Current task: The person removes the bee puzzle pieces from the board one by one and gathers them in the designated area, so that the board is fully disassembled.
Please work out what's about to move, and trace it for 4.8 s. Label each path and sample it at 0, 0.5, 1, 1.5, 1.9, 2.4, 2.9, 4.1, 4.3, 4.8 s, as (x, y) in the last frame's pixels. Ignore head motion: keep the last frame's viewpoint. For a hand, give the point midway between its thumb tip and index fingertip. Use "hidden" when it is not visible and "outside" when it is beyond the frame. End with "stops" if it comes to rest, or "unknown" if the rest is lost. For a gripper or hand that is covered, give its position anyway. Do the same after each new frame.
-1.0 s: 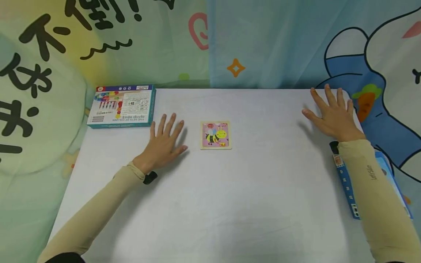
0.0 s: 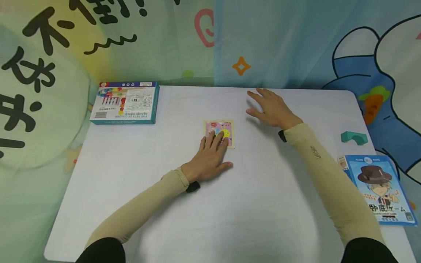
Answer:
right hand: (252, 103) (231, 110) (218, 119) (215, 124) stops

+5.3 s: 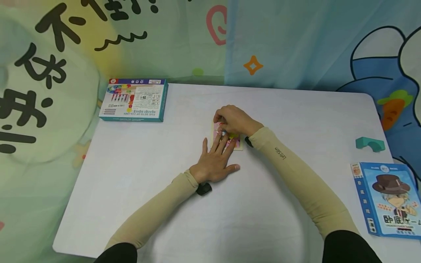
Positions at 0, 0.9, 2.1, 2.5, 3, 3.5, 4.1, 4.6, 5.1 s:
pink corner puzzle piece with red patch: (218, 126) (218, 126) (219, 126) (220, 126) (221, 121) (235, 109) (248, 108) (257, 110) (258, 113)
right hand: (222, 126) (223, 123) (223, 126) (224, 126) (227, 121) (239, 109) (251, 108) (261, 109) (264, 112)

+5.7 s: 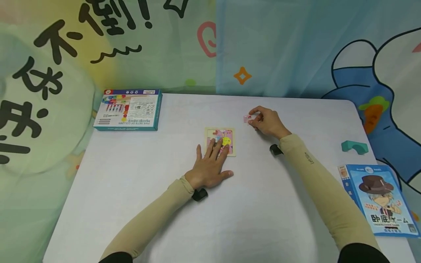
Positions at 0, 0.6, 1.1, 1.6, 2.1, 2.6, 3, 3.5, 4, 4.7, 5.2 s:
pink edge puzzle piece with red tab: (220, 133) (220, 133) (220, 133) (220, 133) (220, 133) (220, 133) (220, 133) (219, 133) (219, 132) (220, 130) (231, 118)
right hand: (254, 119) (255, 119) (255, 119) (255, 119) (254, 119) (230, 123) (221, 131) (222, 134) (221, 134) (225, 133) (236, 121)

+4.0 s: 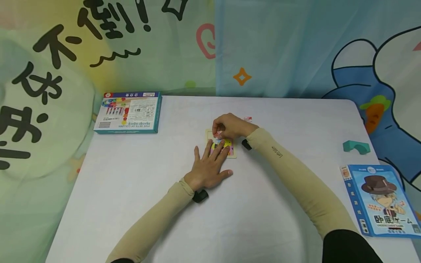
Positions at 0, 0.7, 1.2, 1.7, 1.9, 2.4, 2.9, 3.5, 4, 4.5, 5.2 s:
pink edge puzzle piece with red tab: (219, 134) (220, 132) (231, 120) (242, 117) (247, 117) (259, 116) (262, 120) stops
right hand: (221, 136) (225, 134) (236, 122) (246, 119) (252, 117) (264, 115) (267, 121) (267, 122) (266, 122) (265, 121) (234, 132)

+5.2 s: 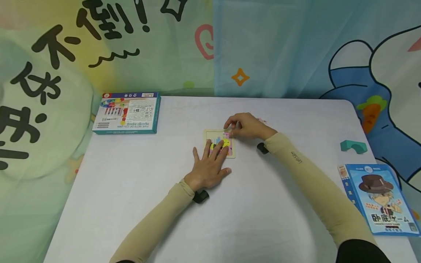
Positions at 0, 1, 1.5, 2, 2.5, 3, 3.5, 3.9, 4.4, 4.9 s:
pink corner puzzle piece with yellow tab: (227, 135) (227, 135) (227, 135) (228, 135) (228, 134) (229, 134) (228, 133) (232, 130) (253, 121) (280, 117)
right hand: (232, 132) (231, 137) (230, 135) (233, 138) (232, 138) (231, 135) (229, 135) (234, 131) (256, 119) (281, 116)

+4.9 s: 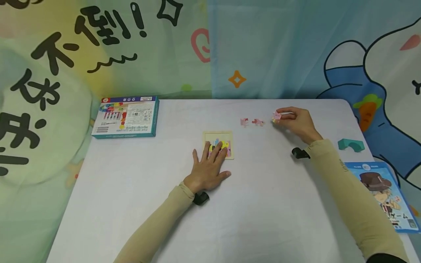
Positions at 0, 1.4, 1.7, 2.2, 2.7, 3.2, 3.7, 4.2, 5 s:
pink corner puzzle piece with yellow tab: (277, 117) (274, 123) stops
right hand: (278, 117) (277, 123) (278, 123) (277, 123) (277, 123) (269, 117) (234, 126) (216, 138) (214, 142)

